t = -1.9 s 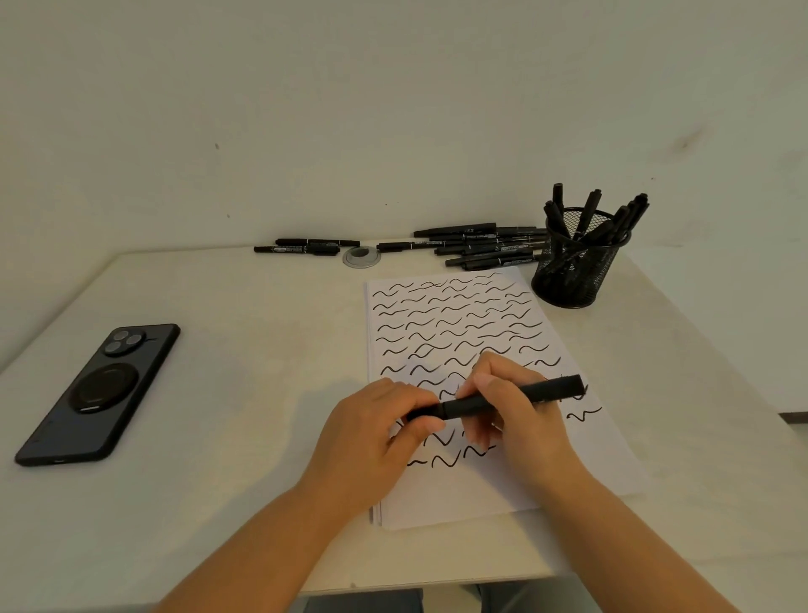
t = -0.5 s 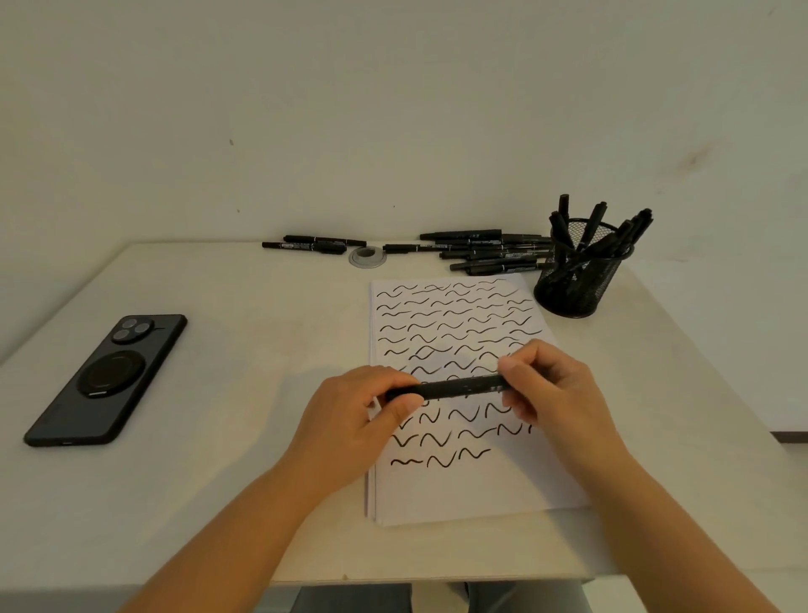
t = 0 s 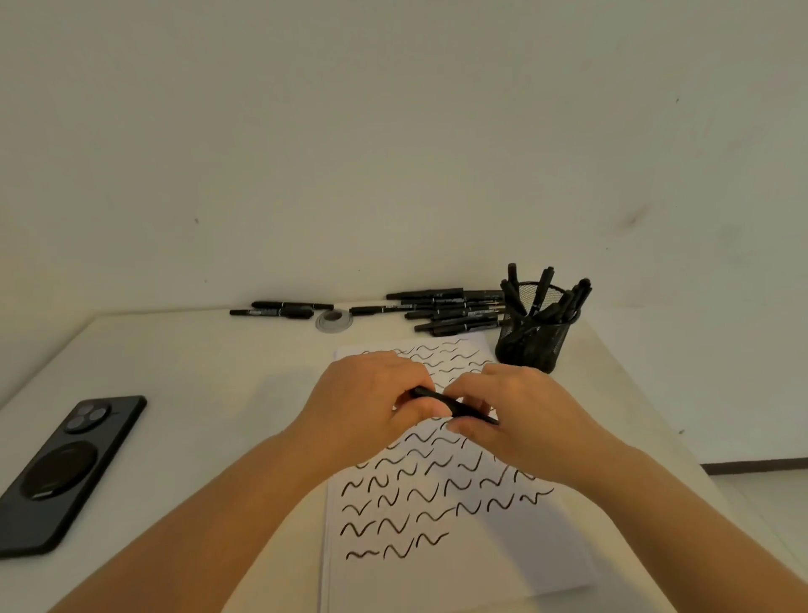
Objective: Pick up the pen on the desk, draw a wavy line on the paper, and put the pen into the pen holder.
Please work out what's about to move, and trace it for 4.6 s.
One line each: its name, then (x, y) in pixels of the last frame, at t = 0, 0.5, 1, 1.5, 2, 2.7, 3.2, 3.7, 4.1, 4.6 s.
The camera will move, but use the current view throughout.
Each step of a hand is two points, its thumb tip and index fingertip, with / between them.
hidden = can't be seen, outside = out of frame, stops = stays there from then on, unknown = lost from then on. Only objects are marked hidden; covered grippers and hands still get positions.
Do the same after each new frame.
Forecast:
black marker: (452, 404) (557, 266) (543, 285) (520, 307) hidden hidden hidden hidden hidden hidden
black marker: (424, 294) (424, 294) (424, 294) (420, 296) (395, 281) (461, 444) (464, 521) (482, 563) (516, 486) (519, 509)
left hand: (453, 402)/(432, 396) (400, 297)/(396, 294) (410, 293)/(412, 286) (411, 294)/(407, 293) (378, 283)/(374, 282) (433, 456)/(446, 449) (423, 536)/(416, 501) (424, 578)/outside (374, 486)/(386, 500) (386, 482)/(397, 472)
right hand: (436, 414)/(429, 390) (544, 261)/(565, 236) (530, 285)/(540, 236) (528, 308)/(526, 289) (527, 312)/(527, 294) (461, 414)/(441, 436) (445, 481)/(436, 521) (445, 541)/(461, 577) (476, 482)/(466, 469) (479, 502)/(478, 522)

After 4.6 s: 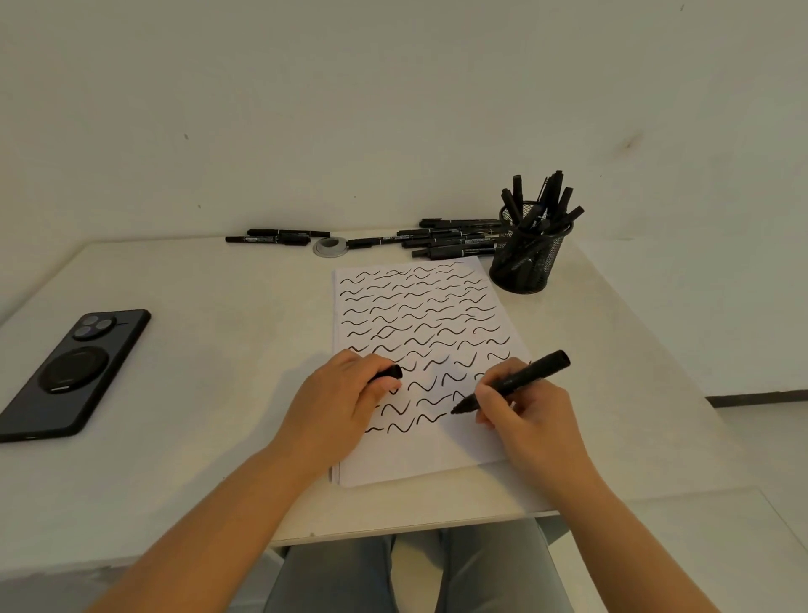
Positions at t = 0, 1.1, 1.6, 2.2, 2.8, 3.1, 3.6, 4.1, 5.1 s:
black marker: (511, 382) (477, 339) (435, 355) (425, 343) (416, 343) (401, 321) (464, 248) (565, 165) (521, 216)
left hand: (389, 372)/(398, 367) (392, 370)/(395, 364) (390, 366)/(393, 365) (372, 352)/(376, 372) (369, 354)/(385, 360) (361, 323)/(367, 308) (436, 230)/(433, 233) (436, 240)/(437, 235) (440, 239)/(441, 240)
right hand: (474, 384)/(474, 397) (462, 327)/(447, 338) (415, 337)/(415, 356) (401, 329)/(402, 356) (399, 328)/(397, 357) (426, 321)/(428, 318) (448, 256)/(445, 242) (566, 156)/(582, 133) (523, 216)/(516, 187)

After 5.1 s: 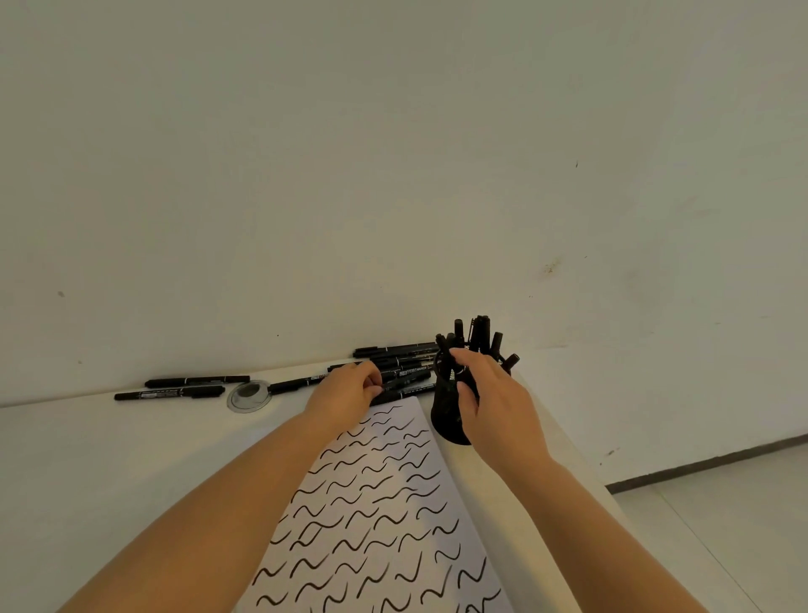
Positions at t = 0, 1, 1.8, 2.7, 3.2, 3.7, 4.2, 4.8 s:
black marker: (394, 382) (398, 446) outside outside outside outside outside outside
left hand: (378, 383)/(379, 382) (377, 463)/(386, 459) outside outside outside outside outside outside
right hand: (462, 378)/(451, 345) (413, 462)/(405, 449) (437, 571)/outside outside (486, 611)/outside outside outside outside

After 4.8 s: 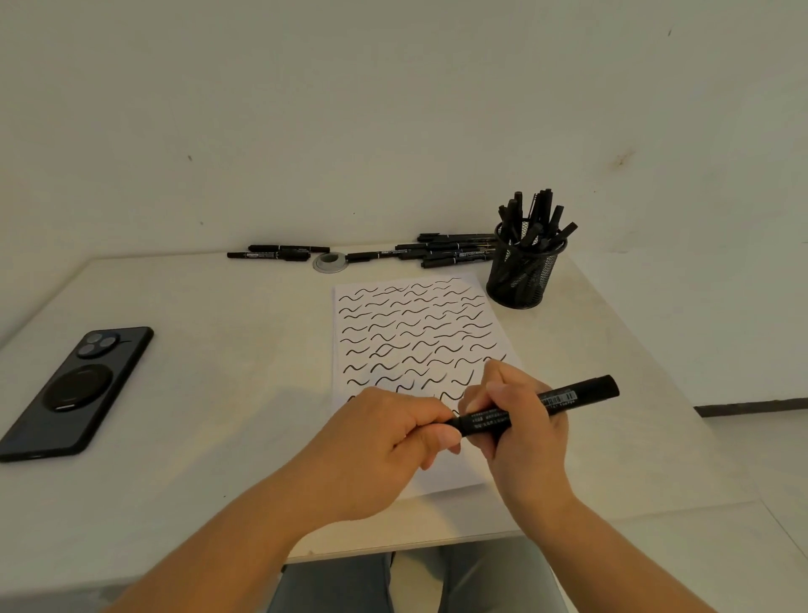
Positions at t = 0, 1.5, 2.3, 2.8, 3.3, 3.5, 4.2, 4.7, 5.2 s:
black marker: (530, 407) (543, 250) (537, 233) (521, 242) hidden hidden hidden hidden hidden
slim black twin-tip marker: hidden (440, 245) (440, 245) (441, 248) (430, 220) (440, 248) (514, 366) (614, 393) (620, 392)
left hand: (460, 424)/(465, 459) (445, 260)/(444, 257) (422, 237)/(420, 235) (417, 248)/(416, 247) (404, 229)/(402, 231) (417, 256)/(425, 258) (472, 387)/(475, 427) (464, 392)/(463, 405) (462, 393)/(465, 404)
right hand: (481, 388)/(488, 423) (532, 241)/(543, 218) (527, 233)/(539, 186) (522, 240)/(519, 210) (534, 229)/(535, 205) (499, 274)/(491, 265) (497, 359)/(477, 383) (578, 384)/(577, 395) (580, 386)/(583, 400)

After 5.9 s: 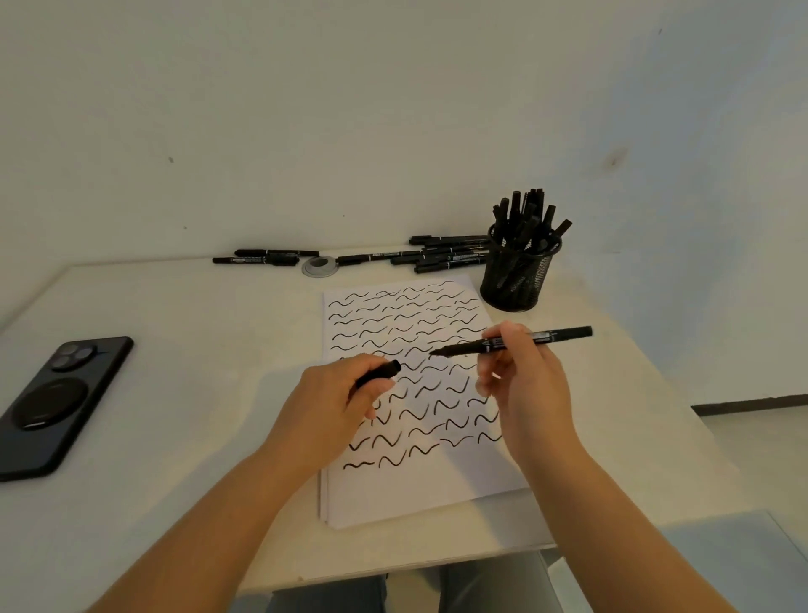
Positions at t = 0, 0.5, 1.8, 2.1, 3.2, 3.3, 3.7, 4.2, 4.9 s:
slim black twin-tip marker: (511, 341) (467, 351) (426, 366) (417, 359) (543, 194) (554, 181) (521, 217) (505, 240) hidden
slim black twin-tip marker: (374, 257) (374, 257) (374, 257) (374, 257) (374, 257) (374, 257) (384, 257) (375, 255) (404, 329)
left hand: (388, 378)/(399, 373) (384, 385)/(391, 384) (377, 375)/(386, 401) (352, 353)/(360, 360) (393, 244)/(394, 240) (375, 247)/(377, 244) (364, 255)/(364, 248) (355, 254)/(347, 252) (376, 358)/(375, 353)
right hand: (498, 324)/(481, 337) (452, 338)/(448, 344) (401, 365)/(400, 368) (416, 354)/(404, 352) (538, 181)/(554, 168) (551, 167)/(568, 148) (516, 212)/(521, 160) (505, 234)/(506, 206) (392, 319)/(375, 328)

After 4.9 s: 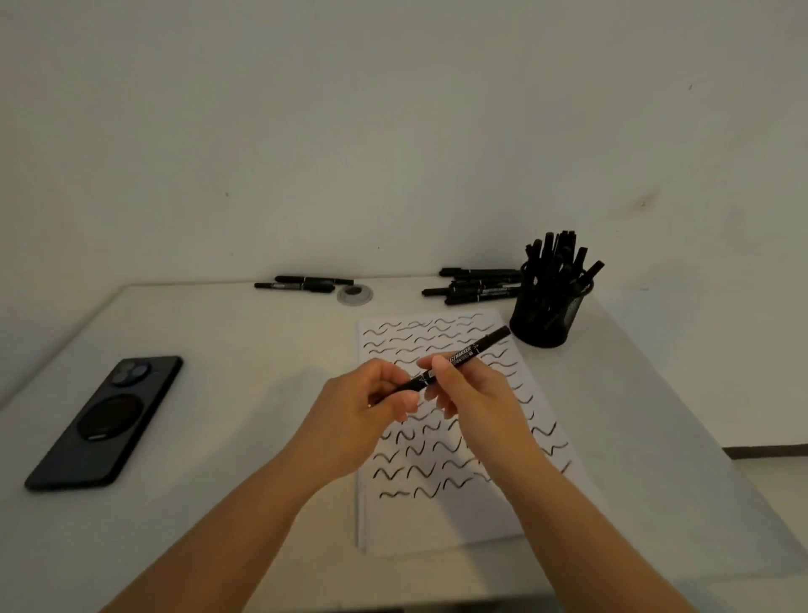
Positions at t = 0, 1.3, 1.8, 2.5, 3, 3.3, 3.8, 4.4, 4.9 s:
slim black twin-tip marker: (444, 365) (443, 463) (518, 432) (434, 432) (411, 449) (413, 455) (375, 439) (478, 329) (591, 232)
left hand: (416, 391)/(416, 386) (361, 474)/(372, 480) (356, 475)/(370, 470) (362, 479)/(373, 473) (342, 468)/(354, 500) (340, 469)/(348, 510) (314, 431)/(319, 449) (482, 293)/(478, 293) (427, 287)/(429, 285)
right hand: (433, 355)/(416, 363) (397, 481)/(399, 495) (466, 433)/(466, 442) (415, 427)/(407, 443) (368, 468)/(372, 464) (366, 477)/(368, 472) (401, 444)/(392, 441) (476, 335)/(473, 321) (596, 210)/(605, 204)

